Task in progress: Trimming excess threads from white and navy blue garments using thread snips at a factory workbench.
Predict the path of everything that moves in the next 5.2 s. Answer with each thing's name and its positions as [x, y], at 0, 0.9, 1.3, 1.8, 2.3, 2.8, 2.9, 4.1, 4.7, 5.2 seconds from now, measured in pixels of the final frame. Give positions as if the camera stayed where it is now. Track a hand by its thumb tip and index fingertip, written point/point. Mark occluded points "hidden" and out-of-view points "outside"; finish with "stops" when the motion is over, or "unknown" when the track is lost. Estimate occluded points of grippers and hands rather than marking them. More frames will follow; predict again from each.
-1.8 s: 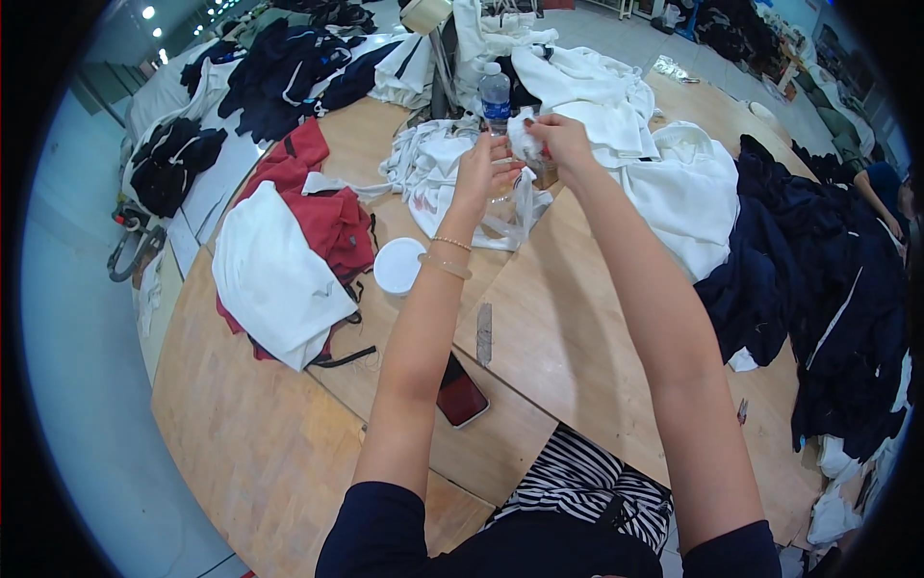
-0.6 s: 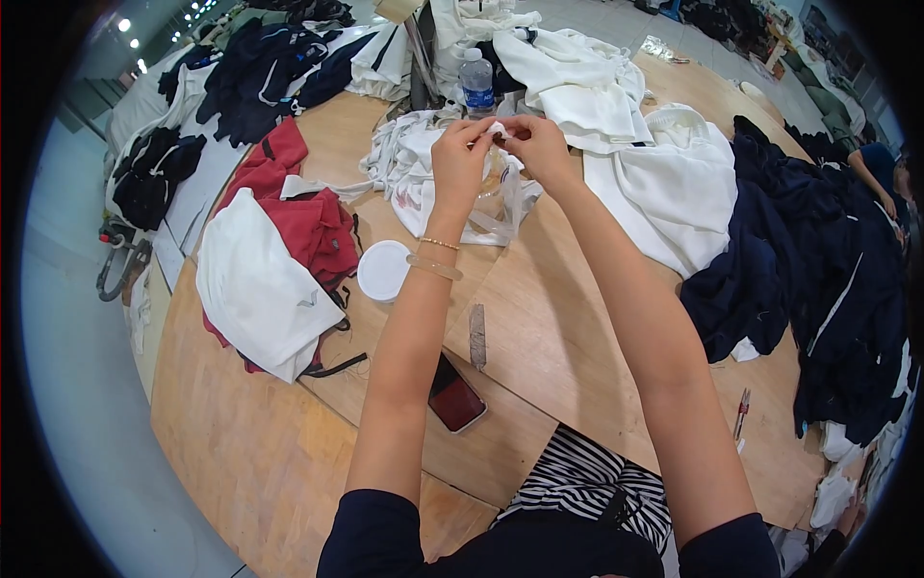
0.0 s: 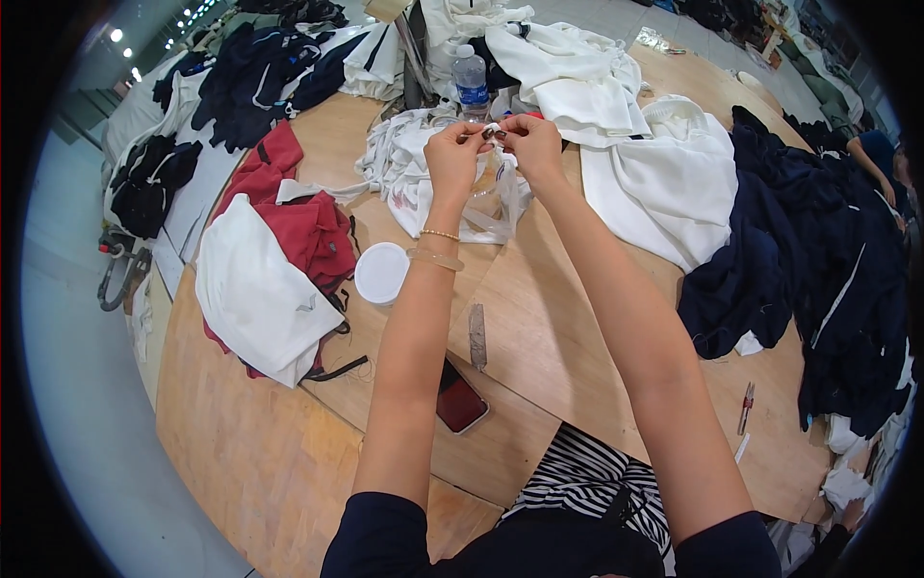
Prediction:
red-handled thread snips: [746, 407] [746, 407] [746, 407] [740, 399] [745, 408] [762, 409] [764, 398] [878, 216] hidden hidden
navy shorts with white side stripes: [742, 275] [742, 275] [742, 275] [742, 275] [742, 275] [742, 275] [742, 275] [810, 299] [869, 357] [858, 410]
left hand: [482, 133]/[485, 128] outside outside outside outside outside outside [827, 269]/[826, 230] unknown
right hand: [497, 135]/[496, 130] [678, 405]/[675, 387] [721, 430]/[725, 421] [727, 410]/[741, 404] [738, 418]/[739, 411] [744, 420]/[754, 401] [747, 407]/[759, 388] [879, 235]/[878, 226] unknown

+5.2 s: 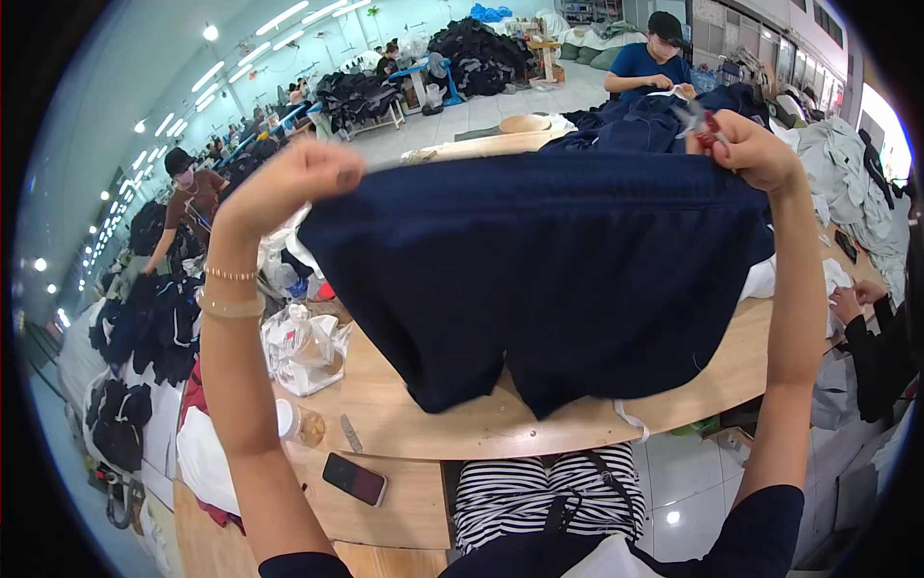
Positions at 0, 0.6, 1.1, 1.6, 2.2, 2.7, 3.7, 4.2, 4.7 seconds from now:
red-handled thread snips: [702, 127] [678, 284] [635, 340] [567, 352] [574, 365] [568, 373] [518, 368] [504, 368] [545, 333]
navy shorts with white side stripes: [534, 275] [548, 401] [548, 410] [539, 410] [539, 402] [534, 403] [523, 405] stops
left hand: [361, 177]/[348, 197] [413, 414]/[416, 411] [525, 403]/[521, 378] [528, 395]/[533, 392] [530, 402]/[535, 388] [517, 397]/[514, 391] [475, 371]/[478, 377] [475, 368]/[479, 375] [461, 365]/[464, 370]
right hand: [707, 160]/[709, 170] [674, 303]/[670, 304] [631, 338]/[623, 338] [557, 356]/[548, 368] [572, 375]/[574, 365] [556, 381]/[550, 363] [525, 374]/[535, 363] [510, 376]/[521, 364] [533, 343]/[535, 335]

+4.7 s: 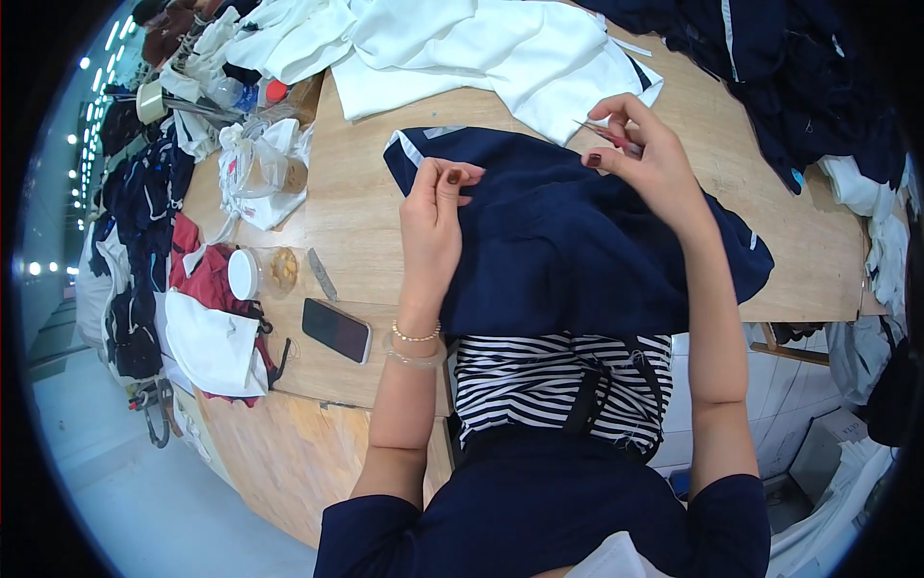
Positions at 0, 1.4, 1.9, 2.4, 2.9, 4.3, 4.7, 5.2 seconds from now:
red-handled thread snips: [614, 137] [693, 196] [703, 209] [684, 182] [777, 182] [604, 217] [585, 198] [554, 177]
navy shorts with white side stripes: [566, 238] [590, 221] [584, 220] [583, 215] [577, 215] [572, 217] stops
left hand: [464, 172]/[470, 177] [537, 235]/[539, 208] [522, 235]/[526, 217] [447, 177]/[447, 171] [379, 177]/[391, 161] [490, 206]/[476, 175] [502, 213]/[498, 178] [500, 212]/[501, 184]
right hand: [590, 148]/[592, 134] [654, 193]/[639, 185] [663, 203]/[647, 196] [687, 192]/[690, 173] [758, 184]/[749, 170] [594, 227]/[574, 201] [578, 200]/[561, 179] [536, 196]/[540, 188]

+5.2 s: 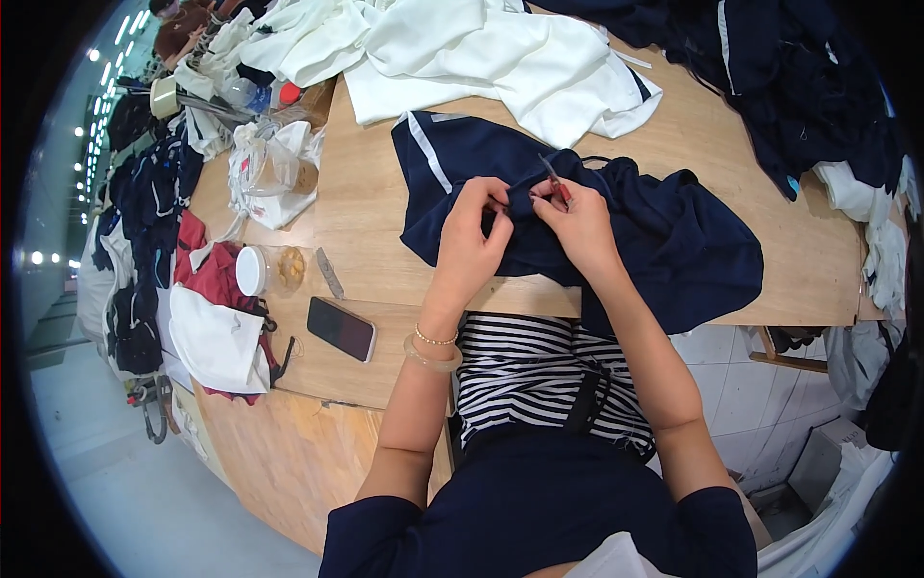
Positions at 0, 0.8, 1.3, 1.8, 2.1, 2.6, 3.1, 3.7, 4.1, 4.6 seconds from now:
red-handled thread snips: [556, 184] [581, 213] [544, 218] [534, 214] [531, 211] [527, 205] [604, 185] [692, 166] [679, 179] [674, 179]
navy shorts with white side stripes: [570, 224] [565, 225] [559, 227] [554, 225] [554, 225] [553, 224] [562, 222] [585, 223] [596, 226] [591, 231]
left hand: [504, 216]/[506, 190] [512, 228]/[509, 227] [515, 239]/[510, 240] [516, 236]/[510, 236] [516, 237]/[510, 236] [511, 233]/[507, 232] [482, 239]/[484, 234] [619, 183]/[611, 171] [604, 172]/[602, 168] [612, 172]/[618, 160]
right hand: [539, 202]/[542, 194] [592, 207]/[586, 227] [546, 211]/[561, 224] [538, 210]/[561, 218] [534, 207]/[558, 218] [529, 201]/[554, 212] [648, 167]/[639, 188] [698, 171]/[680, 183] [695, 177]/[670, 194] [686, 175]/[666, 193]

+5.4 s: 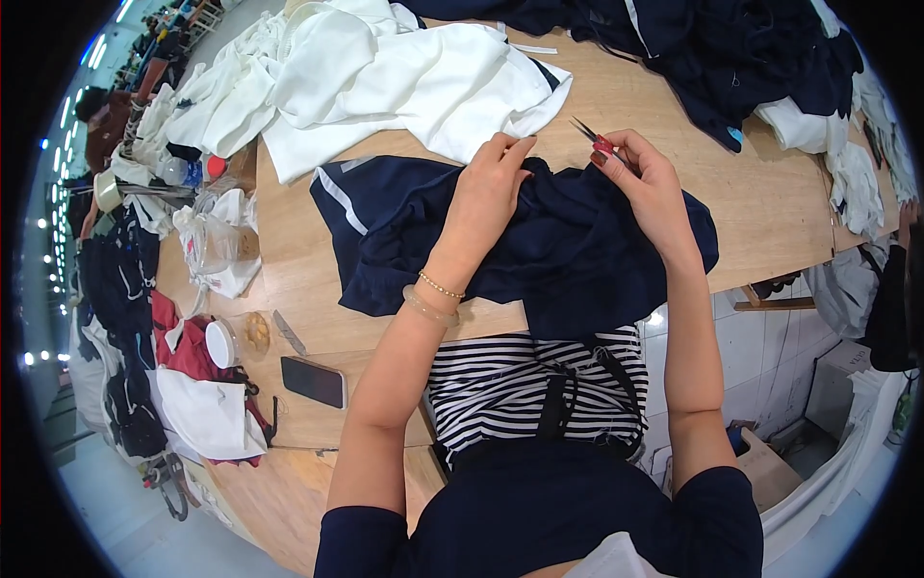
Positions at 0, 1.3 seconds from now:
red-handled thread snips: [601, 143] [562, 156]
right hand: [598, 156]/[597, 154] [574, 165]/[576, 152]

